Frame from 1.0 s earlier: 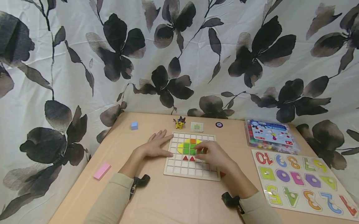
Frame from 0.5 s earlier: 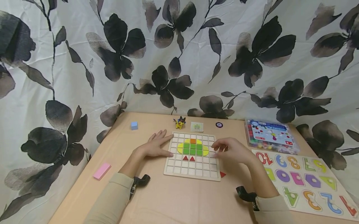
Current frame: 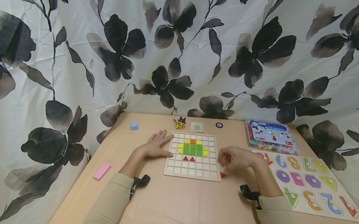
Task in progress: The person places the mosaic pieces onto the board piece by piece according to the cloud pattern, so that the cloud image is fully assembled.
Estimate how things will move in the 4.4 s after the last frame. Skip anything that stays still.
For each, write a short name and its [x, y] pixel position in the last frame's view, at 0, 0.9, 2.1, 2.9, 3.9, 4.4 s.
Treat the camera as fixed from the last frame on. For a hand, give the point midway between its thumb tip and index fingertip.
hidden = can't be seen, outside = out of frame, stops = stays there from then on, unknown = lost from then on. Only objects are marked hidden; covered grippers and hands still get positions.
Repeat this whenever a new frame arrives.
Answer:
red triangle mosaic piece: [223, 175] [223, 169] [221, 161] [212, 147] [199, 159] [199, 159]
right hand: [221, 168] [222, 169] [220, 162] [211, 147] [198, 159] [198, 160]

